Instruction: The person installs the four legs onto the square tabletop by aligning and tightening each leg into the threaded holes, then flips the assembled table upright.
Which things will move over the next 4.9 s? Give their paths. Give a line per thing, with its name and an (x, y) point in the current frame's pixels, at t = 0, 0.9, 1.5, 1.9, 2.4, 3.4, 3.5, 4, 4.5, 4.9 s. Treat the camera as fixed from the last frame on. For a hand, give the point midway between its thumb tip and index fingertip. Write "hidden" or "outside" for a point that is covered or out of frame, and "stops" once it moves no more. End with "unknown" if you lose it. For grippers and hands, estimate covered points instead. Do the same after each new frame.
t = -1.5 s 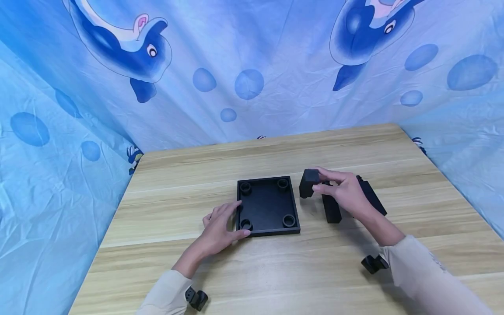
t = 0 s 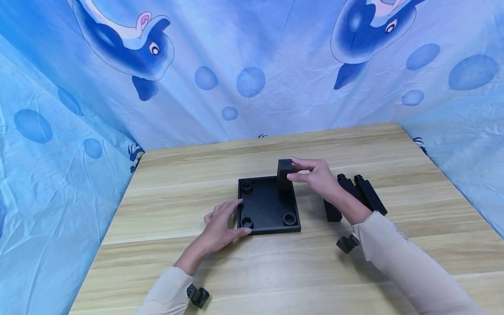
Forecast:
black square table leg: (284, 174) (268, 171) (252, 169) (247, 171) (244, 173) (245, 172) (245, 172) (240, 174) (242, 175) (245, 174)
right hand: (284, 166) (266, 162) (250, 160) (244, 162) (241, 165) (235, 170) (234, 169) (232, 165) stops

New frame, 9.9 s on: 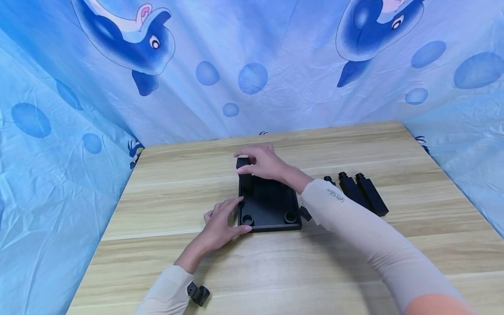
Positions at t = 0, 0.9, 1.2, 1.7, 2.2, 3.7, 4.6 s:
black square table leg: (329, 180) (329, 180) (329, 180) (329, 180) (329, 180) (333, 199) (329, 200)
right hand: (230, 164) (235, 163) (256, 165) (280, 174) (291, 176) (335, 211) (325, 203)

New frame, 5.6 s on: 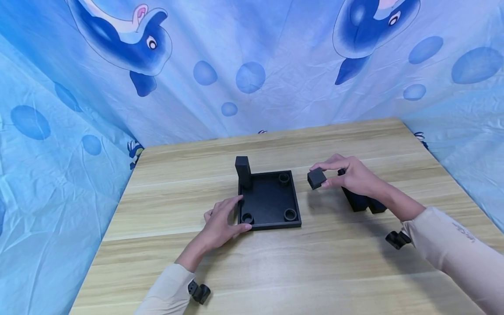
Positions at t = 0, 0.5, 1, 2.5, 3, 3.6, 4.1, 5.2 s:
black square table leg: (317, 179) (313, 176) (304, 167) (285, 166) stops
right hand: (314, 177) (310, 172) (302, 161) (280, 156) (277, 158) stops

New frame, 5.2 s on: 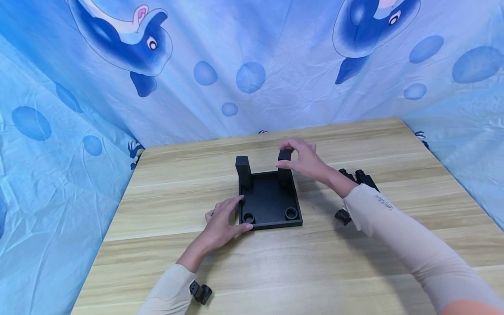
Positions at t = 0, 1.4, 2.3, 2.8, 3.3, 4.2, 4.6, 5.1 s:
right hand: (273, 156) (276, 154) (276, 151) (278, 158) (279, 158) (278, 159) (289, 161) (300, 167)

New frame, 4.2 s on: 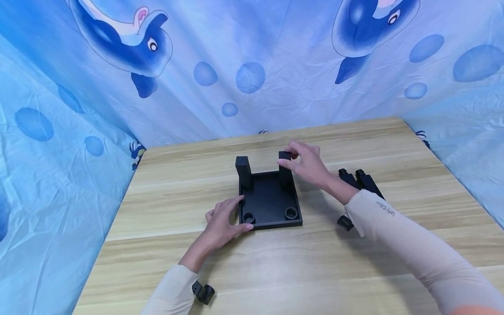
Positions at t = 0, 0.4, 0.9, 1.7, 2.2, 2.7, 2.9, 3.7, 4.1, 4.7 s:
black square table leg: (349, 180) (349, 180) (349, 180) (349, 180) (349, 180) (354, 192) (354, 192) (351, 192) (342, 189) (331, 182)
right hand: (278, 159) (289, 160) (300, 167) (327, 180) (354, 191) (354, 202) (354, 202) (352, 199) (337, 190) (328, 178)

